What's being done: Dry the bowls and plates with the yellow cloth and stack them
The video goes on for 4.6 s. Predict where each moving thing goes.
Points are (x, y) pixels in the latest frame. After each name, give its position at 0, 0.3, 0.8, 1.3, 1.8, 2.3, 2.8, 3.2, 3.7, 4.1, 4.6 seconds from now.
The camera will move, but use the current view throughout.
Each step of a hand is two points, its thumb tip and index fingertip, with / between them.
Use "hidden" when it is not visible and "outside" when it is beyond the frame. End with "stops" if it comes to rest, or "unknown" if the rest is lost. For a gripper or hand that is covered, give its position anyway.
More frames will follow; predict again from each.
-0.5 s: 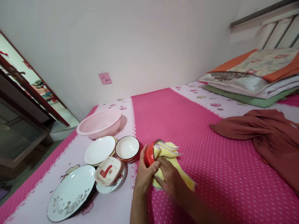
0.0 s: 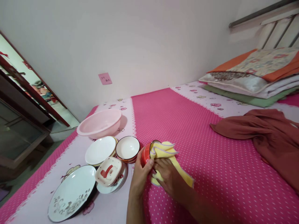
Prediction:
yellow cloth: (170, 161) (171, 160) (172, 162) (169, 160) (182, 153) (168, 166) (171, 178) (171, 179) (167, 177) (166, 178) (164, 180)
red floral bowl with white inside: (152, 155) (154, 153) (155, 154) (151, 155) (149, 160) (152, 163) (157, 171) (157, 170) (155, 160) (157, 158) (153, 160)
left hand: (153, 158)/(147, 146) (155, 156)/(150, 149) (159, 157)/(151, 148) (152, 154)/(147, 149) (141, 153)/(140, 148) (157, 164)/(156, 151) (161, 170)/(163, 162) (158, 171)/(148, 145) (151, 159)/(142, 143) (154, 160)/(148, 144) (150, 160)/(143, 144)
right hand: (156, 175)/(146, 166) (155, 173)/(147, 160) (155, 173)/(149, 159) (156, 174)/(145, 161) (182, 144)/(182, 145) (169, 168)/(160, 149) (161, 169)/(149, 157) (159, 161)/(154, 156) (161, 156)/(159, 150) (161, 156)/(159, 154) (158, 159)/(156, 154)

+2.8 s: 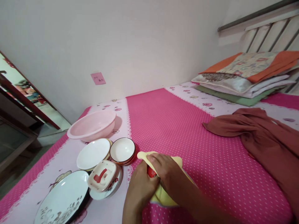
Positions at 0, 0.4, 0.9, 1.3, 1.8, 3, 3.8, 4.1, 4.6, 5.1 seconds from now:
yellow cloth: (166, 179) (166, 180) (162, 178) (161, 179) (160, 181) (157, 185) (160, 186) (168, 179) (159, 166) (168, 170)
red floral bowl with white inside: (152, 172) (152, 172) (150, 162) (152, 159) (148, 162) (151, 161) (151, 160) (151, 168) (150, 163) (157, 158)
left hand: (157, 172)/(159, 163) (153, 173)/(143, 146) (146, 161)/(137, 144) (149, 161)/(143, 145) (145, 162)/(137, 146) (144, 158)/(139, 146) (141, 155)/(139, 145) (144, 156)/(147, 148) (145, 150)/(148, 147) (156, 152)/(154, 148)
right hand: (156, 170)/(144, 159) (154, 162)/(149, 157) (156, 157)/(154, 151) (156, 157)/(154, 155) (154, 160)/(152, 155) (155, 162)/(153, 160) (156, 161)/(154, 158) (160, 156)/(158, 149) (158, 158)/(155, 148) (154, 161)/(150, 156)

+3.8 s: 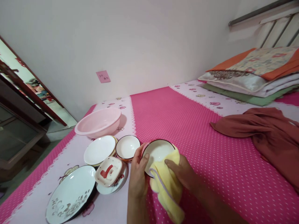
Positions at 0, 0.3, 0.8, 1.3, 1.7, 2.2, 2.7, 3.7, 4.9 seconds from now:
yellow cloth: (167, 184) (176, 177) (166, 163) (174, 169) (176, 175) (196, 167) (173, 173) (169, 181) (162, 184)
red floral bowl with white inside: (158, 157) (158, 165) (156, 160) (163, 156) (166, 163) (155, 163) (156, 170) (149, 166) (151, 158)
left hand: (148, 152)/(145, 142) (152, 153)/(153, 146) (152, 147)/(154, 145) (163, 150)/(160, 145) (162, 152)/(163, 149) (154, 156)/(150, 146) (159, 167)/(159, 152) (144, 159)/(137, 144) (143, 151)/(137, 142)
right hand: (163, 159)/(161, 156) (167, 154)/(164, 147) (165, 156)/(162, 146) (161, 159)/(156, 153) (161, 180)/(161, 182) (172, 168)/(168, 169) (171, 171)/(158, 151) (160, 164)/(155, 148) (159, 160)/(160, 154)

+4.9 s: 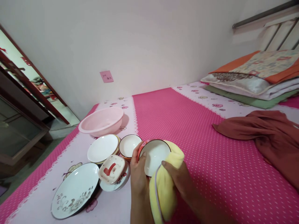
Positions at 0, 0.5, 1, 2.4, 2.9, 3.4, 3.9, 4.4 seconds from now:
yellow cloth: (165, 183) (178, 183) (186, 172) (176, 185) (176, 156) (192, 155) (171, 172) hidden
red floral bowl with white inside: (155, 157) (159, 161) (159, 155) (168, 153) (161, 156) (159, 157) (158, 152) (164, 156)
left hand: (147, 150)/(141, 141) (144, 149)/(150, 144) (143, 149)/(148, 144) (164, 152)/(161, 149) (156, 149)/(157, 153) (150, 148)/(153, 151) (166, 154)/(155, 148) (163, 155)/(157, 145)
right hand: (162, 160)/(163, 154) (169, 161)/(167, 155) (182, 145)/(179, 143) (164, 163)/(161, 161) (171, 158)/(161, 151) (202, 133)/(193, 133) (171, 141)/(157, 143) unknown

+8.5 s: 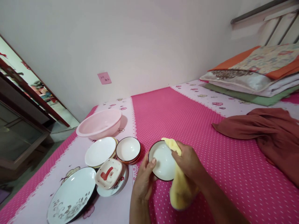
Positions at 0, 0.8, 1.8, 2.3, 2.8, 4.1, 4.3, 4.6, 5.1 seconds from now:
yellow cloth: (181, 179) (183, 159) (184, 159) (184, 159) (171, 171) (166, 175) (156, 181) (157, 189) (168, 175)
red floral bowl with white inside: (163, 161) (158, 155) (159, 158) (159, 163) (159, 177) (151, 165) (145, 160) (139, 160) (129, 158)
left hand: (155, 158)/(154, 148) (152, 154)/(146, 147) (154, 154)/(152, 147) (152, 152)/(150, 147) (162, 168)/(159, 155) (145, 159)/(140, 148) (134, 161)/(127, 151) unknown
right hand: (173, 151)/(169, 146) (182, 135)/(181, 137) unknown

